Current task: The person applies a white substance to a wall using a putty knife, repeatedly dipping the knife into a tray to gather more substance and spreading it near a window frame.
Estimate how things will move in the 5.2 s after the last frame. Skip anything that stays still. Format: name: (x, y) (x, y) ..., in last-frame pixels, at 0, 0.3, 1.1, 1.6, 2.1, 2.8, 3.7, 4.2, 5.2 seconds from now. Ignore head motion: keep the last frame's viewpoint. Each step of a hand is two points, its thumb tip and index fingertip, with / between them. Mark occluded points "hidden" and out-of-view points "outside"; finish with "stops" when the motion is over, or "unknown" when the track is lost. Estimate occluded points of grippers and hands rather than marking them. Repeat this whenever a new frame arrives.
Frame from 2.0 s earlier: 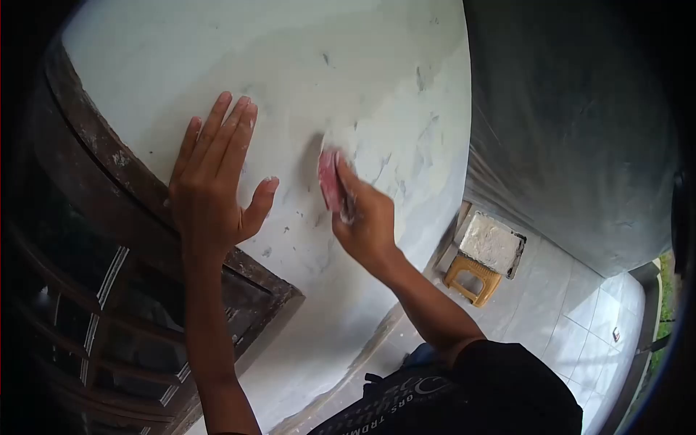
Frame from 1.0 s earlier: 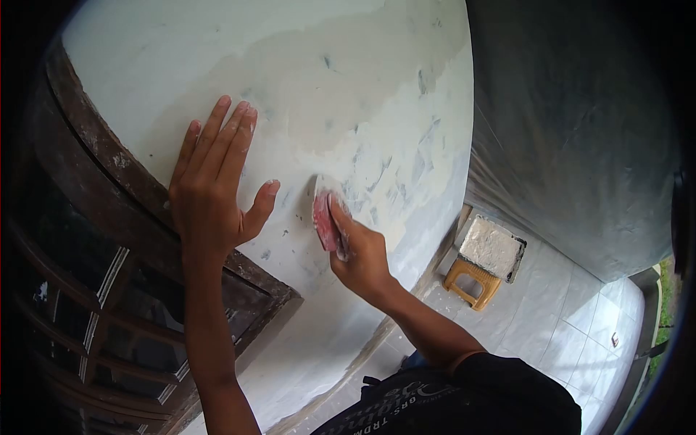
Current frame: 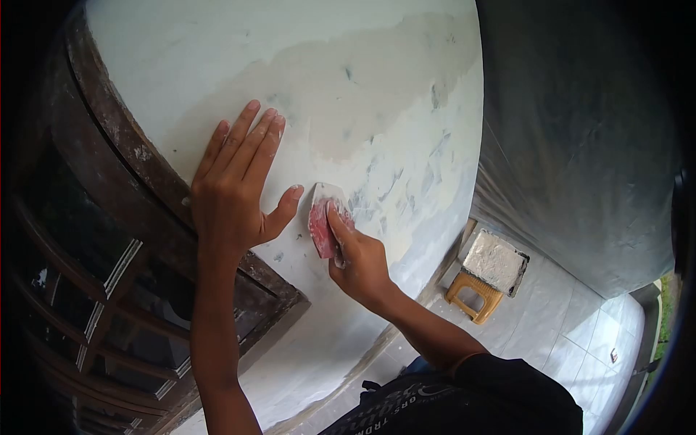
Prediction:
red putty knife: (326, 219) (335, 133) (344, 194) (351, 192) (337, 204) (334, 126) (341, 194) (346, 202) (338, 209)
right hand: (337, 252)/(333, 199) (342, 169)/(345, 118) (347, 227)/(352, 174) (357, 225)/(357, 175) (342, 234)/(344, 183) (341, 165)/(343, 111) (346, 222)/(348, 175) (350, 225)/(355, 177) (345, 241)/(342, 191)

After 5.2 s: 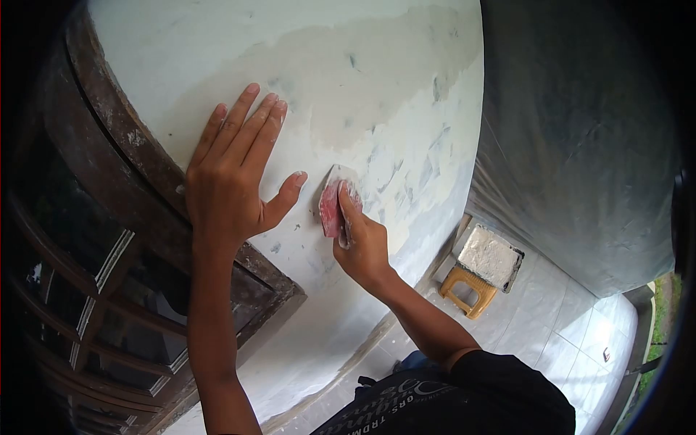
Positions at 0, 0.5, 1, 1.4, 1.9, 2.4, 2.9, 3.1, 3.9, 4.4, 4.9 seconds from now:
red putty knife: (337, 199) (342, 195) (327, 199) (320, 169) (330, 150) (350, 140) (350, 127) (336, 204) (335, 130) (418, 199) (518, 230)
right hand: (344, 232)/(342, 181) (347, 220)/(350, 172) (336, 227)/(336, 173) (326, 205)/(324, 146) (340, 186)/(340, 129) (354, 179)/(358, 126) (355, 167)/(358, 115) (344, 232)/(339, 181) (347, 169)/(343, 115) (428, 224)/(425, 213) (526, 241)/(521, 235)

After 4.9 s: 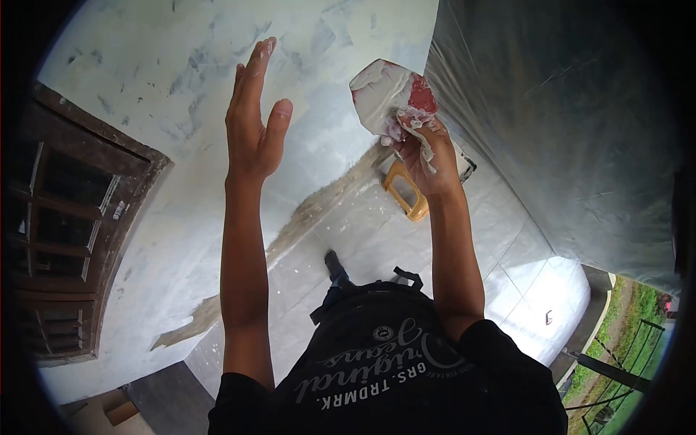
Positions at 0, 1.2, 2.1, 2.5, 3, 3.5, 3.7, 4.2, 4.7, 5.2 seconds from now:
red putty knife: (391, 98) (434, 101) (438, 107) (432, 123) (415, 155) (406, 156) (405, 157) (401, 160) (402, 159) (407, 158)
left hand: (288, 99)/(271, 46) (389, 94)/(381, 74) unknown
right hand: (404, 115)/(398, 106) (439, 108)/(441, 106) (443, 110)/(444, 106) (436, 126)/(436, 122) (417, 158)/(419, 156) (408, 159)/(412, 158) (407, 160)/(411, 159) (403, 161)/(406, 161) (404, 161)/(404, 159) (409, 161)/(410, 157)

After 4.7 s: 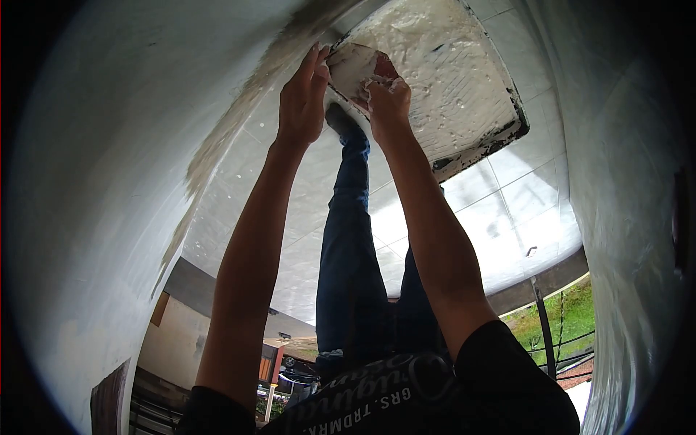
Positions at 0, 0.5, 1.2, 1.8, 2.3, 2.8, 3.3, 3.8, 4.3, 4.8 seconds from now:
red putty knife: (360, 72) (374, 70) (370, 71) outside outside outside hidden hidden hidden hidden
left hand: (320, 65)/(318, 43) (314, 58)/(319, 43) (300, 54)/(307, 38) unknown
right hand: (364, 83)/(367, 69) (378, 81)/(384, 65) (378, 90)/(386, 69) outside outside unknown

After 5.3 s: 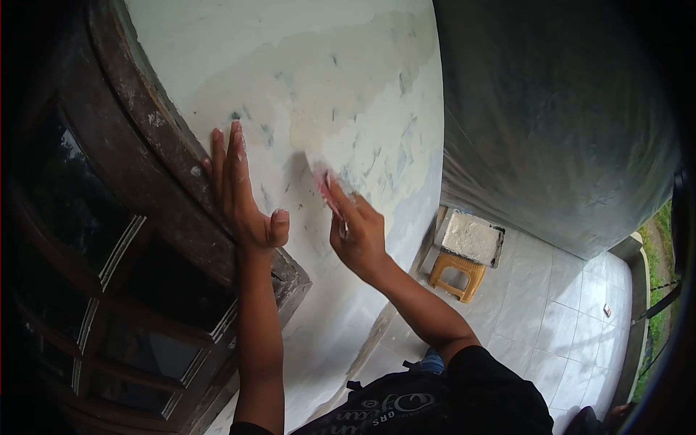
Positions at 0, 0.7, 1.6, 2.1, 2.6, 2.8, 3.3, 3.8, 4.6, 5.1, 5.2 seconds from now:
red putty knife: (324, 185) (318, 122) (343, 149) (329, 169) (314, 193) (311, 123) (317, 122) (323, 123) (313, 139) (324, 106) (306, 155)
right hand: (338, 214)/(330, 175) (331, 160)/(327, 118) (351, 182)/(345, 139) (343, 199)/(337, 154) (331, 219)/(320, 175) (325, 159)/(321, 116) (335, 162)/(330, 115) (339, 159)/(333, 116) (320, 166)/(323, 122) (332, 142)/(334, 101) (320, 180)/(318, 136)

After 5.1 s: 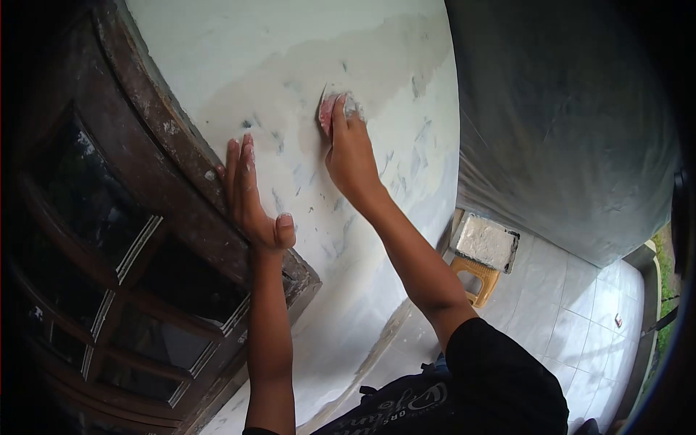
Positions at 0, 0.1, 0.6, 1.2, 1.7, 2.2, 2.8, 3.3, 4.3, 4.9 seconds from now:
red putty knife: (334, 112) (316, 160) (369, 197) (373, 155) (312, 152) (357, 146) (351, 147) (364, 157) (339, 164) (305, 136)
right hand: (342, 147)/(344, 107) (330, 184)/(328, 142) (381, 220)/(371, 186) (381, 182)/(383, 150) (324, 182)/(315, 142) (359, 184)/(361, 136) (356, 188)/(356, 137) (368, 191)/(366, 147) (349, 193)/(349, 151) (320, 172)/(317, 125)

